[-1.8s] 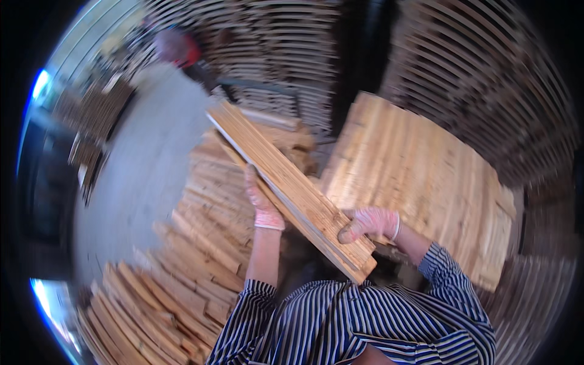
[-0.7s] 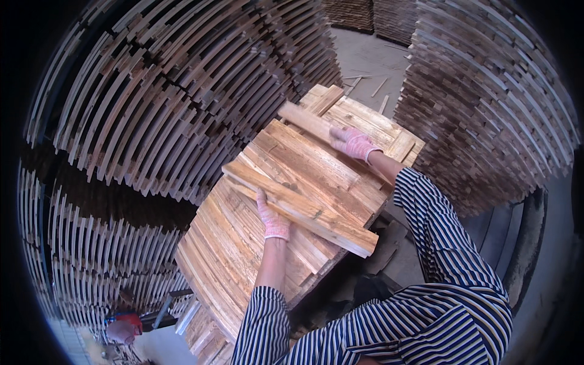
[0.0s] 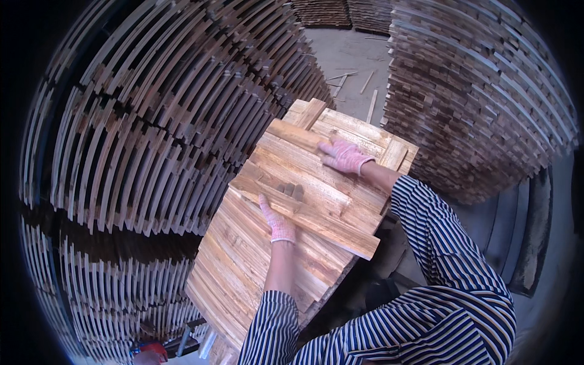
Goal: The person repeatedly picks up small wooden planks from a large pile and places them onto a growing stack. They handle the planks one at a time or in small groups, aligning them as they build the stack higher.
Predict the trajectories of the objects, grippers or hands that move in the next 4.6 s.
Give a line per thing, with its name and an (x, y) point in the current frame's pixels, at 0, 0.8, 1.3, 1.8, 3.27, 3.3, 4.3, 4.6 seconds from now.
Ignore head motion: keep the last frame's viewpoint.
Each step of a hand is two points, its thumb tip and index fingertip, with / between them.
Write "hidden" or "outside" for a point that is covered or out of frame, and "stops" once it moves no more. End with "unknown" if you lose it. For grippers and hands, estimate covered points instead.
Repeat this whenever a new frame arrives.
left hand: (258, 194)/(281, 184) (328, 205)/(296, 184) (275, 355)/outside outside outside outside outside outside
right hand: (321, 158)/(322, 145) (331, 143)/(327, 133) (324, 127)/(324, 113) outside outside outside outside outside

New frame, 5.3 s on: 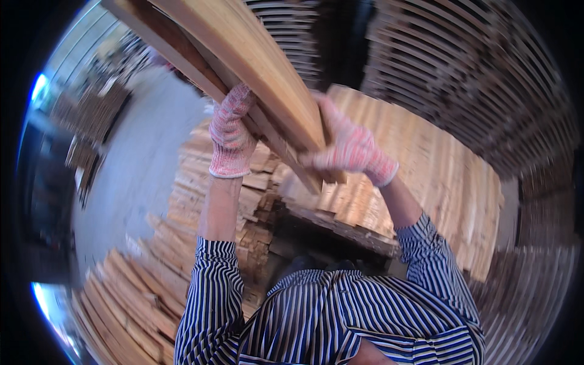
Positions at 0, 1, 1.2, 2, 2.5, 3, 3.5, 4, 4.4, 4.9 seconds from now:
bundle of wooden planks: (255, 87) (438, 206) (432, 208) hidden hidden hidden hidden hidden hidden hidden
golden wooden plank: hidden hidden hidden (420, 179) (376, 112) (387, 115) (380, 110) stops
pale wooden plank: hidden hidden hidden (470, 205) (484, 168) (476, 168) (473, 162) stops
knotted wooden plank: hidden hidden hidden hidden (456, 199) (456, 199) (443, 164) (365, 186) (365, 188) (364, 191)
reddish wooden plank: hidden hidden hidden hidden hidden hidden (216, 162) (216, 162) (248, 153) (311, 144)
narrow pale wooden plank: hidden hidden hidden hidden hidden hidden hidden (203, 172) (203, 172) (226, 166)
left hand: (241, 91)/(250, 80) (454, 163)/(453, 169) (447, 168)/(444, 173) (458, 148)/(441, 158) (406, 136)/(408, 110) (419, 142)/(419, 115) (302, 241)/(280, 235) (246, 166)/(246, 174) (272, 168)/(273, 163) (249, 168)/(249, 187)
right hand: (300, 159)/(303, 92) (474, 216)/(483, 210) (493, 221)/(501, 218) (467, 203)/(470, 180) (485, 181)/(485, 156) (476, 174)/(482, 155) (448, 187)/(454, 163) (353, 198)/(353, 166) (282, 143)/(285, 138) (319, 145)/(314, 154)

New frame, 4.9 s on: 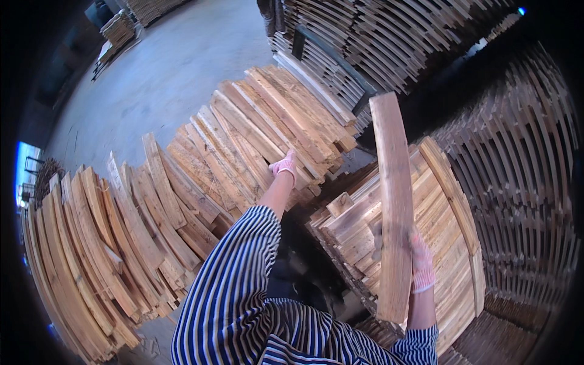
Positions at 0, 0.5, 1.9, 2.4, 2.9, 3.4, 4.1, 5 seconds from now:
reddish wooden plank: (397, 205) (440, 286) (422, 322) (426, 332) stops
narrow pale wooden plank: (265, 132) (229, 126) (409, 253) (420, 273) (467, 316) (457, 320) stops
bundle of wooden planks: hidden hidden hidden hidden hidden (230, 174) (226, 160) (213, 165)
left hand: (288, 149)/(275, 167) (244, 177)/(238, 152) (361, 242)/(390, 218) (384, 268)/(406, 237) (426, 353)/(438, 323) (271, 256)/(272, 257) (252, 196)/(267, 194) (214, 175)/(209, 184)
right hand: (415, 231)/(389, 215) (426, 331)/(448, 312) (426, 329)/(436, 321) (422, 339)/(439, 324) (466, 312)/(471, 306) (445, 293)/(463, 281) (256, 184)/(278, 167) (225, 208)/(241, 189)

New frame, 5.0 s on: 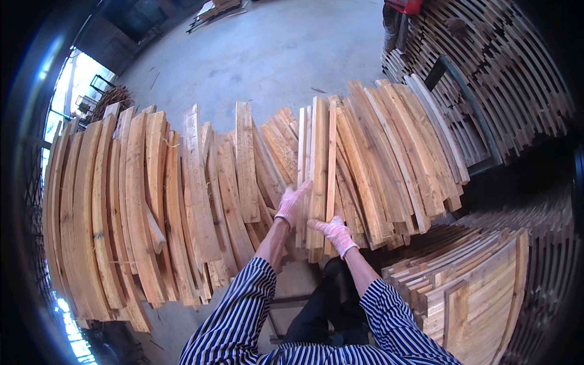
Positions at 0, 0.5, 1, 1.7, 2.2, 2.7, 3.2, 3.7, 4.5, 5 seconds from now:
narrow pale wooden plank: outside outside outside outside outside outside outside outside outside (477, 354)
bundle of wooden planks: (317, 173) (319, 248) (457, 268) hidden hidden (487, 323) (484, 282) (479, 297) (478, 287) (478, 287)
left hand: (309, 182)/(294, 187) (312, 241)/(331, 245) (405, 274)/(415, 244) unknown
right hand: (307, 221)/(328, 205) (313, 288)/(334, 261) (425, 321)/(456, 266) (503, 352)/(528, 324) unknown

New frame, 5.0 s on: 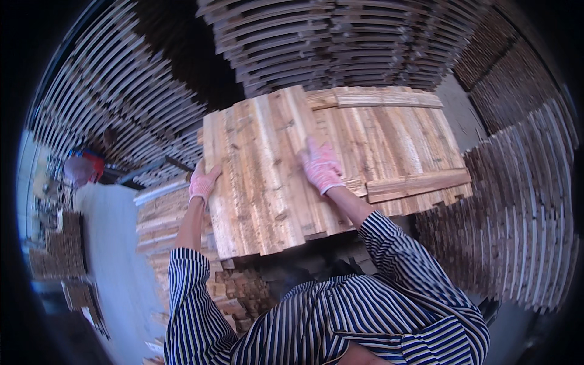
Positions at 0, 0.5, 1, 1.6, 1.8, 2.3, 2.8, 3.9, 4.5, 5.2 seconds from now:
pale wooden plank: hidden hidden outside (176, 359) (184, 359) (208, 328) outside outside hidden hidden
bundle of wooden planks: hidden hidden outside outside outside outside outside outside (171, 305) (181, 100)
left hand: (220, 166)/(205, 158) (225, 159)/(229, 162) (192, 255)/(190, 252) (207, 352)/(195, 360) (219, 341)/(210, 353) outside outside outside (185, 325)/(186, 329) (193, 199)/(174, 148)
right hand: (302, 152)/(311, 138) (311, 151)/(320, 136) (282, 159)/(289, 132) (217, 309)/(200, 303) (210, 321)/(201, 311) (209, 310)/(221, 312) outside outside (180, 326)/(164, 295) (212, 195)/(201, 159)

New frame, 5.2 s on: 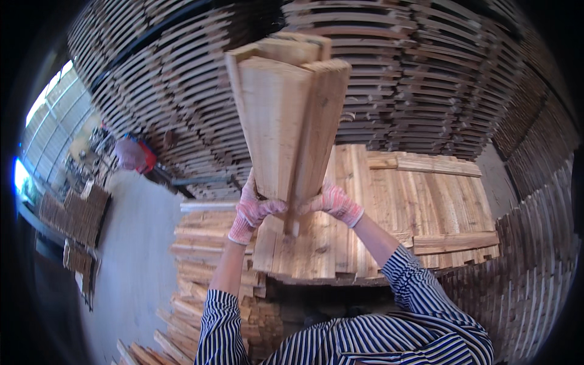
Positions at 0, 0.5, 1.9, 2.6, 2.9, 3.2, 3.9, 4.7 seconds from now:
bundle of wooden planks: (287, 128) (406, 207) (338, 218) (351, 216) (350, 214) (346, 215) (345, 215) hidden
narrow brown wooden plank: hidden hidden (479, 215) (479, 215) (479, 215) (479, 215) (481, 207) (464, 192)
left hand: (284, 208)/(269, 165) (402, 190)/(407, 191) (336, 192)/(347, 200) (349, 192)/(358, 197) (352, 193)/(359, 198) (350, 194)/(357, 198) (351, 190)/(361, 201) (426, 245)/(421, 211)
right hand: (298, 211)/(292, 180) (430, 196)/(414, 192) (370, 200)/(380, 191) (399, 205)/(405, 193) (431, 202)/(439, 192) (426, 198)/(434, 188) (466, 206)/(473, 197) (455, 200)/(462, 190)

